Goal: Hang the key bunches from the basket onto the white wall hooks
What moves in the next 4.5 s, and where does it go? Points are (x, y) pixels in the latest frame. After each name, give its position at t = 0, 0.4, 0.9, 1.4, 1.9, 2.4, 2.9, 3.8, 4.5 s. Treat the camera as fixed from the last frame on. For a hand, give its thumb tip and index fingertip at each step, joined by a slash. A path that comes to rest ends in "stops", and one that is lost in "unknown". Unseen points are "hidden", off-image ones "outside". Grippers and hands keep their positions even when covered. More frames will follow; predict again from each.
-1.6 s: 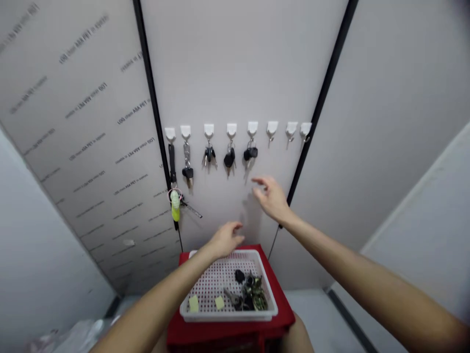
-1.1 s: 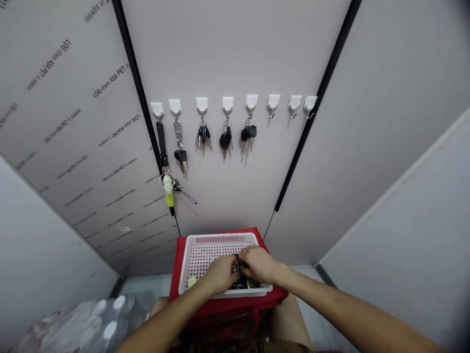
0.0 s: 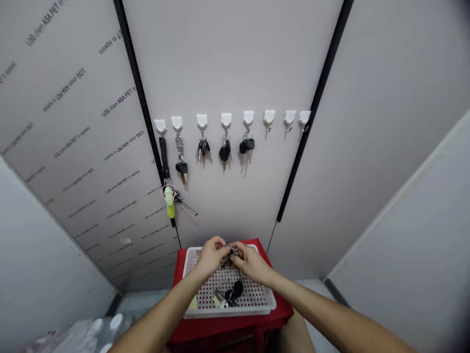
key bunch with round brass charm: (230, 255) (239, 245) (243, 245) (237, 255) (236, 250) (250, 181) (264, 151) (263, 156) (263, 156)
bunch of several black-headed keys: (231, 295) (231, 295) (231, 295) (231, 295) (231, 295) (231, 295) (231, 295) (227, 300) (228, 261)
left hand: (229, 249)/(226, 248) (225, 247)/(225, 245) (239, 245)/(237, 244) (235, 245)/(234, 246) (225, 234)/(224, 236) (244, 183)/(246, 177) (267, 171)/(264, 168) (225, 307)/(229, 293) (230, 247)/(226, 249)
right hand: (232, 259)/(227, 251) (244, 232)/(241, 235) (250, 218)/(246, 220) (238, 250)/(235, 251) (237, 229)/(236, 233) (252, 158)/(251, 161) (274, 127)/(274, 128) unknown

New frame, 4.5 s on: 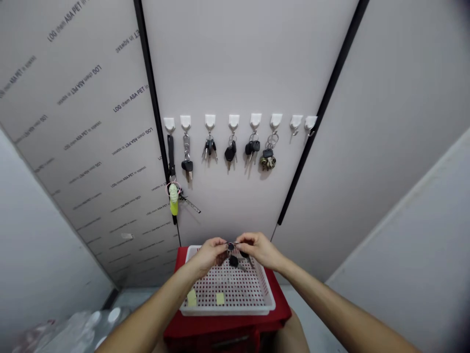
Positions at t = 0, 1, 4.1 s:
bunch of several black-headed keys: (234, 256) (302, 138) (294, 148)
left hand: (232, 246)/(228, 248) (306, 165)/(305, 148) (223, 220)/(217, 200)
right hand: (237, 246)/(236, 249) (303, 126)/(304, 130) (279, 187)/(275, 189)

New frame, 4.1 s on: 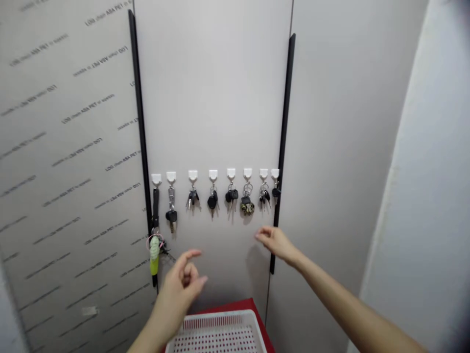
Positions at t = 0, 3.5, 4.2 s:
key bunch with black strap and neon green tag: (155, 240) (148, 243) (149, 226)
small bunch of dark and silver keys: (193, 198) (193, 198) (194, 188)
left hand: (202, 282)/(197, 257) (158, 218)/(146, 211) (156, 202)/(156, 204)
right hand: (257, 235)/(255, 236) (217, 231)/(217, 215) (197, 182)/(196, 185)

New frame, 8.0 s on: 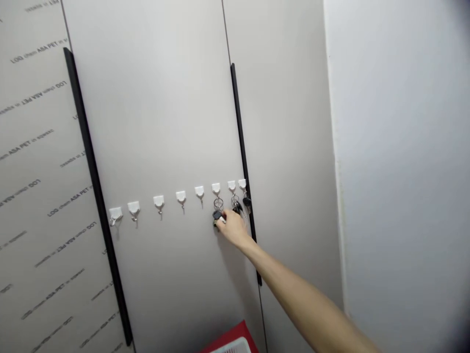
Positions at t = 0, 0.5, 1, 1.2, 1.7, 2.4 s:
key bunch with round brass charm: (219, 214) (225, 191) (221, 204) (225, 198) (221, 204) (220, 216)
right hand: (222, 217)/(223, 215) (231, 181)/(228, 185) (220, 186)/(218, 190) (230, 175)/(228, 177) (226, 194)/(223, 194) (225, 205)/(230, 213)

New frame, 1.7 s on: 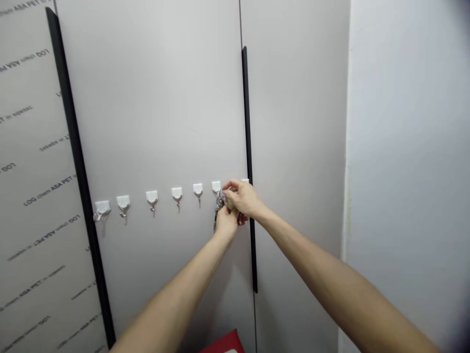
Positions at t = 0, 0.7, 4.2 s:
key bunch with round brass charm: (220, 206) (215, 220) hidden
left hand: (241, 209)/(240, 209) (215, 221)/(212, 215) outside
right hand: (226, 194)/(223, 194) (224, 207)/(228, 216) (214, 278)/(214, 276)

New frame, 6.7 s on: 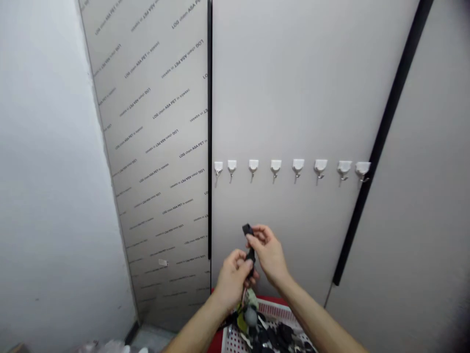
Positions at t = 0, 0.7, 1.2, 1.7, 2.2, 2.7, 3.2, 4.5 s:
key bunch with black strap and neon green tag: (248, 299) (214, 224) (213, 226) (215, 225) (217, 225) (216, 227) (216, 226) (216, 221)
left hand: (255, 259)/(250, 262) (218, 194)/(218, 195) (216, 194)/(217, 193) (219, 200)/(218, 200) (219, 199)/(219, 199) (217, 198)/(217, 197) (216, 207)/(218, 207) (239, 319)/(250, 296)
right hand: (247, 235)/(250, 232) (211, 174)/(215, 174) (210, 174)/(214, 169) (211, 179)/(216, 171) (211, 177)/(216, 170) (211, 176)/(215, 170) (217, 198)/(219, 193) (253, 315)/(242, 294)

